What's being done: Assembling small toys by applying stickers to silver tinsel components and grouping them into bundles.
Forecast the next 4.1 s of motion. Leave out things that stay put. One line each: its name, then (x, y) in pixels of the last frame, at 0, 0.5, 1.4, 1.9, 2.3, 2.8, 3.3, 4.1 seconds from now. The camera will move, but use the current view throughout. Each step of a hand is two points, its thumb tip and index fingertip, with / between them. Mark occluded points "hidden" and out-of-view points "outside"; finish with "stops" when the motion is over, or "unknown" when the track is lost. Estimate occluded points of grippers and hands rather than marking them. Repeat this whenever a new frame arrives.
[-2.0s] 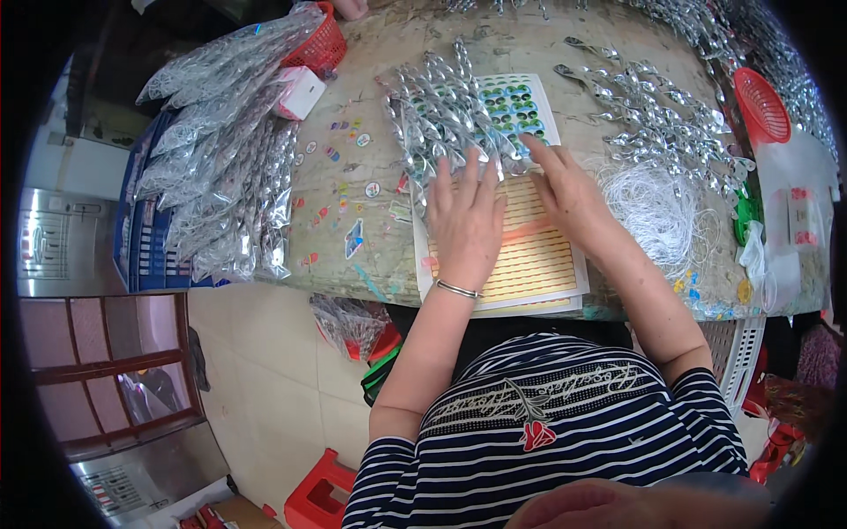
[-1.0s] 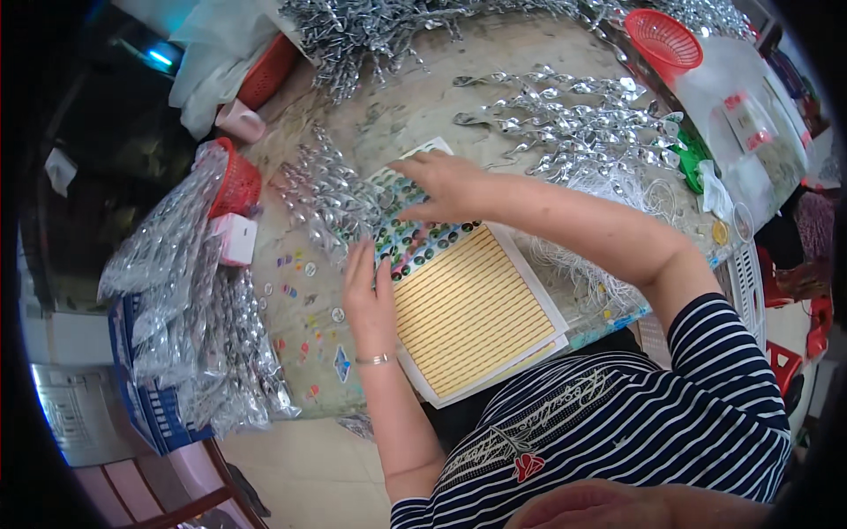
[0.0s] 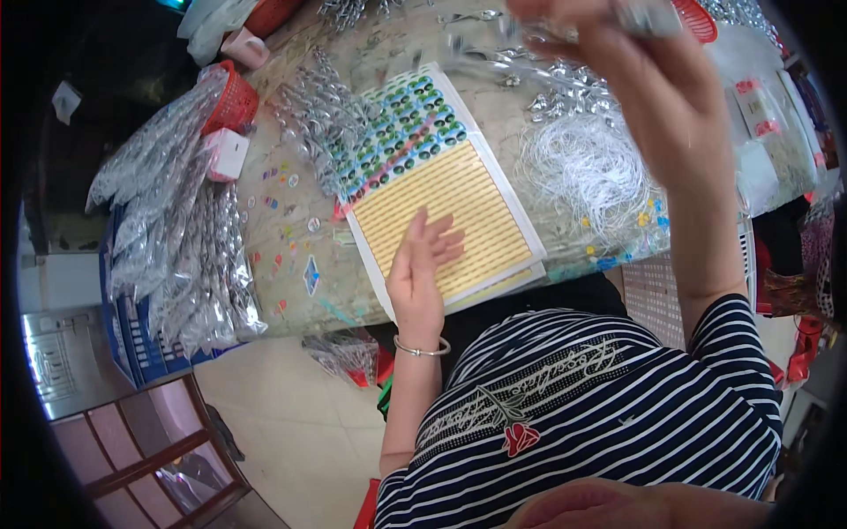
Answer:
single silver twisted strip: (622, 19) (412, 281) (457, 270) (444, 266) (441, 263) (451, 257) (434, 261) (412, 294)
piece of white string: hidden hidden hidden hidden hidden (528, 127) (480, 181) (484, 257)
left hand: (417, 241)/(420, 211) (365, 254)/(353, 227) (463, 282)/(470, 278) (451, 276)/(460, 271) (449, 273)/(457, 269) (456, 268)/(463, 266) (445, 275)/(453, 267) (438, 299)/(445, 295)
right hand: (589, 37)/(551, 15) (562, 332)/(544, 348) (516, 120)/(520, 116) (532, 111)/(536, 109) (522, 117)/(524, 111) (509, 103)/(514, 97) (479, 152)/(484, 158) (498, 241)/(502, 243)

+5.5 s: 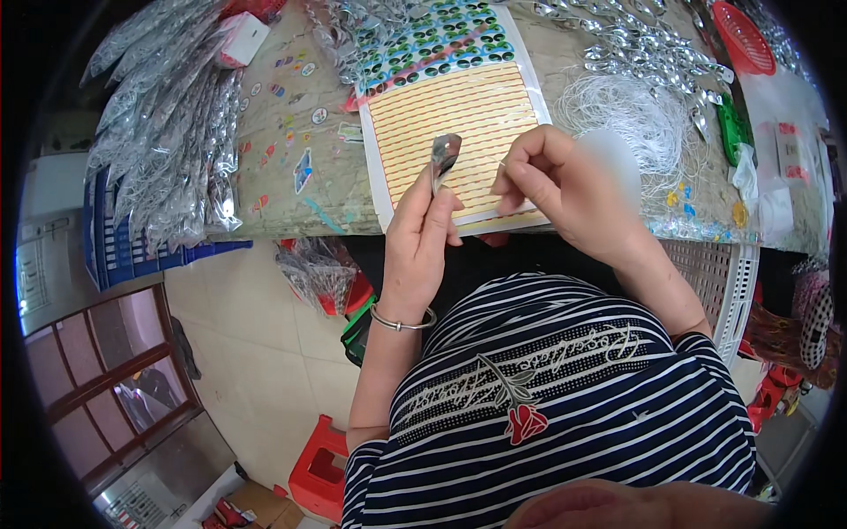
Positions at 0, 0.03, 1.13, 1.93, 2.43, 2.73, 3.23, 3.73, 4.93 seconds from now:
single silver twisted strip: (439, 169) (442, 169) (449, 176) (454, 176) (458, 178) (463, 182) (462, 179) (468, 188) (427, 243)
piece of white string: (500, 172) (502, 169) (479, 166) (478, 162) (472, 155) (474, 155) (474, 157) (476, 163) (502, 195)
left hand: (441, 192)/(451, 174) (444, 193)/(450, 170) (458, 203)/(443, 160) (463, 203)/(446, 163) (466, 204)/(449, 164) (469, 210)/(454, 163) (468, 209)/(447, 160) (475, 220)/(455, 157) (467, 236)/(509, 203)
right hand: (517, 170)/(514, 173) (513, 173)/(511, 176) (497, 171)/(497, 166) (493, 167)/(494, 158) (493, 163)/(492, 151) (489, 164)/(488, 152) (499, 163)/(487, 133) (492, 173)/(489, 137) (501, 180)/(505, 195)

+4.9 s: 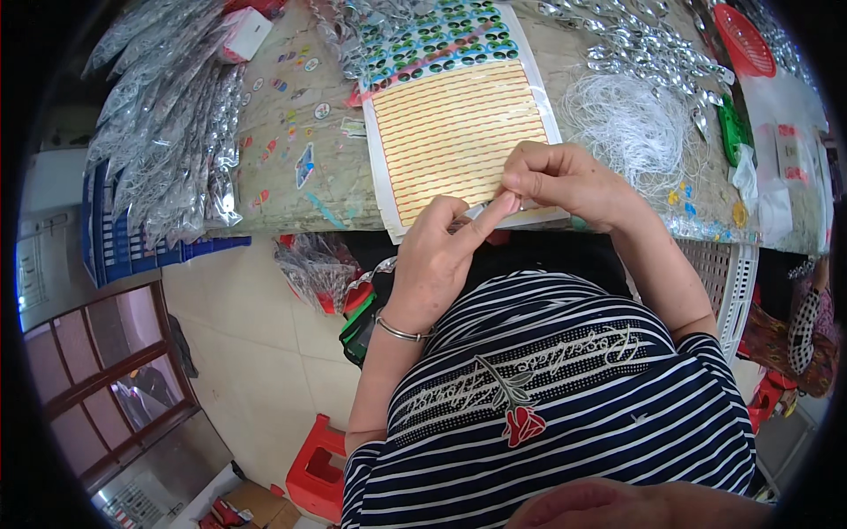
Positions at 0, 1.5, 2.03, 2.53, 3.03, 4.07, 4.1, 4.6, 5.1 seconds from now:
single silver twisted strip: (430, 241) (472, 243) (438, 263) hidden hidden hidden hidden hidden hidden
piece of white string: (506, 193) (480, 208) (507, 210) (442, 219) (470, 222) (446, 261) (447, 261) (471, 221) (464, 212)
left hand: (470, 235)/(512, 201) (478, 228)/(485, 222) (435, 249)/(443, 245) (448, 219)/(468, 211) (462, 231)/(474, 226) (474, 243)/(484, 236) (475, 243)/(485, 237) (466, 235)/(474, 223) (464, 218)/(468, 193)
right hand: (505, 178)/(509, 194) (478, 193)/(481, 191) (579, 172)/(577, 176) (494, 200)/(491, 194) (498, 190)/(501, 188) (470, 255)/(461, 243) (471, 254)/(462, 242) (485, 212)/(481, 207) (483, 205)/(482, 207)

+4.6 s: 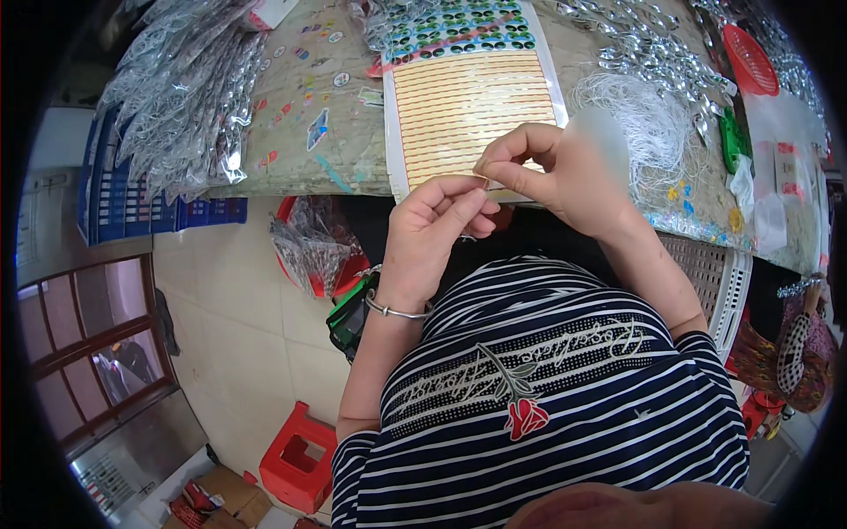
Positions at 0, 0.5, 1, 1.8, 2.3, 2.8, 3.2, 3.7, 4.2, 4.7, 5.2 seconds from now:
piece of white string: (482, 183) (477, 169) (488, 158) (499, 172) (494, 176) (496, 179) (494, 174) (494, 188) (508, 187) (473, 181) (474, 179)
left hand: (476, 196)/(484, 188) (478, 174)/(482, 154) (472, 169)/(478, 156) (484, 183)/(492, 180) (486, 186)/(494, 181) (487, 189)/(495, 182) (483, 190)/(490, 181) (488, 195)/(496, 192) (478, 201)/(478, 191) (469, 191)/(475, 183) (466, 189)/(467, 187)
right hand: (497, 173)/(493, 169) (497, 164)/(494, 168) (505, 167)/(498, 161) (516, 152)/(511, 150) (506, 172)/(501, 165) (500, 162)/(497, 163) (508, 161)/(495, 161) (504, 186)/(504, 176) (540, 169)/(541, 180) (492, 200)/(491, 190) (488, 179)/(493, 175)

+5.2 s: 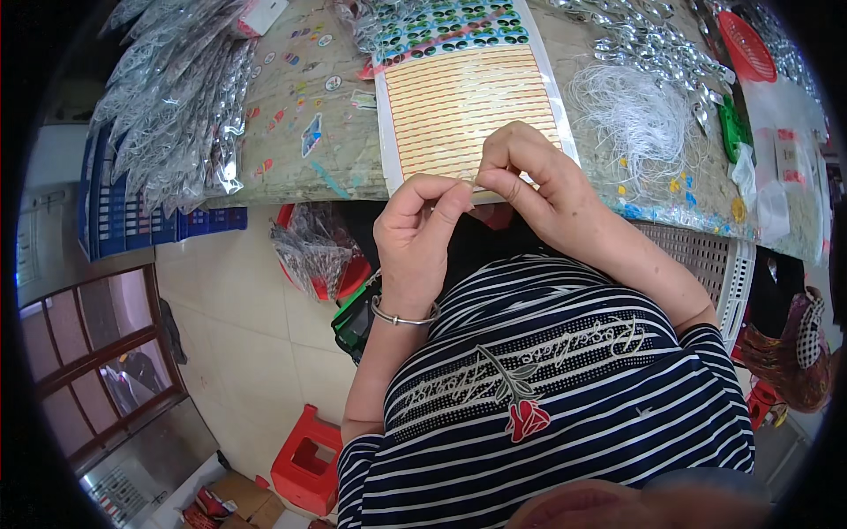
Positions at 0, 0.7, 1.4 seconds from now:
right hand: (485, 182)/(491, 177) (476, 169)/(471, 171) (489, 182)/(487, 173)

